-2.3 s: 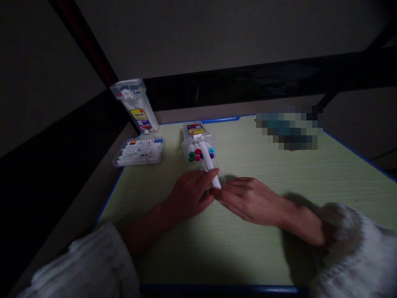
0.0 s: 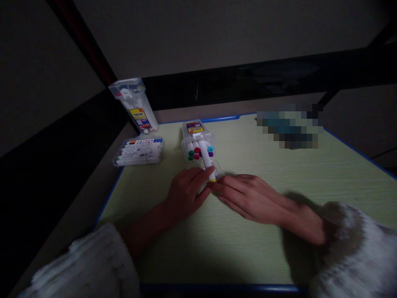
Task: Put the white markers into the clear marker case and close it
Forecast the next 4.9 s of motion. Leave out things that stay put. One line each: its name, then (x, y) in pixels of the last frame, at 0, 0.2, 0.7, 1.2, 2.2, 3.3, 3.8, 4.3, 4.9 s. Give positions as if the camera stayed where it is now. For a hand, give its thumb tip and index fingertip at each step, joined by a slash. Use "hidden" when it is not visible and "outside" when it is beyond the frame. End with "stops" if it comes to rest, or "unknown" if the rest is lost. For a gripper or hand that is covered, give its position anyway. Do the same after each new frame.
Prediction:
right hand: (222, 196)/(209, 189) (222, 196)/(210, 190) (222, 196)/(213, 193) (223, 196)/(213, 193) (223, 196)/(214, 193) (222, 196)/(214, 193) (225, 188)/(221, 187) stops

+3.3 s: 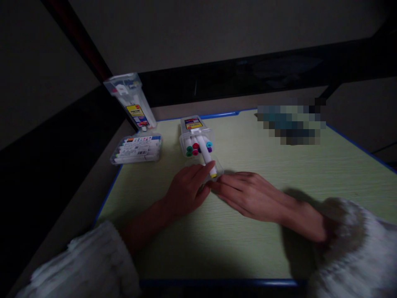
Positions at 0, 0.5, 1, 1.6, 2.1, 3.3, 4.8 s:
left hand: (209, 182)/(216, 164) (210, 181)/(216, 164) (209, 181)/(215, 163) (210, 181)/(216, 161) (210, 182)/(215, 156) (211, 183)/(216, 155) (211, 184)/(214, 151)
right hand: (221, 193)/(212, 190) (223, 186)/(219, 184) (223, 185)/(218, 185) (223, 186)/(218, 184) (223, 186)/(214, 181) (222, 186)/(215, 182) (222, 186)/(211, 175)

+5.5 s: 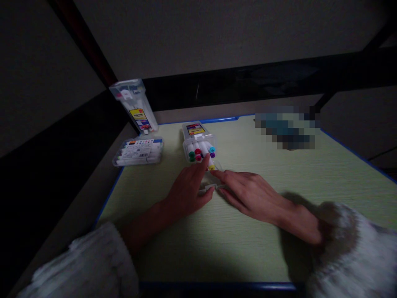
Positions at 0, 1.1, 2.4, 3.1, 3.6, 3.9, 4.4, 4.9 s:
white marker with yellow end: (205, 151) (205, 150) (200, 143) (201, 145) (203, 148) (206, 153) hidden hidden
clear marker case with yellow label: (198, 142) (198, 142) (198, 142) (197, 141) (199, 143) (201, 147) (207, 159) (208, 159)
left hand: (211, 186)/(212, 154) (210, 187)/(213, 162) (209, 180)/(205, 151) (209, 190)/(201, 190) (212, 196)/(203, 195) (211, 193)/(208, 187) (215, 200)/(210, 184) (212, 194)/(210, 175)
right hand: (222, 190)/(211, 176) (221, 189)/(210, 175) (221, 191)/(209, 177) (223, 189)/(224, 190) (224, 191)/(227, 189) (226, 191)/(228, 189) (225, 201)/(227, 189) (228, 195)/(222, 176)

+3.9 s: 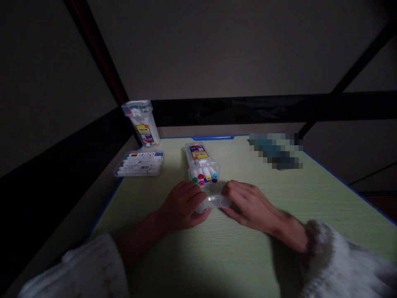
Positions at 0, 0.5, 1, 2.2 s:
clear marker case with yellow label: (202, 164) (206, 174) stops
left hand: (209, 207)/(206, 200) (212, 213)/(208, 197) (209, 207)/(209, 190) (205, 199)/(207, 178)
right hand: (222, 204)/(224, 203) (221, 214)/(223, 203) (224, 208)/(219, 190) (222, 202)/(214, 184)

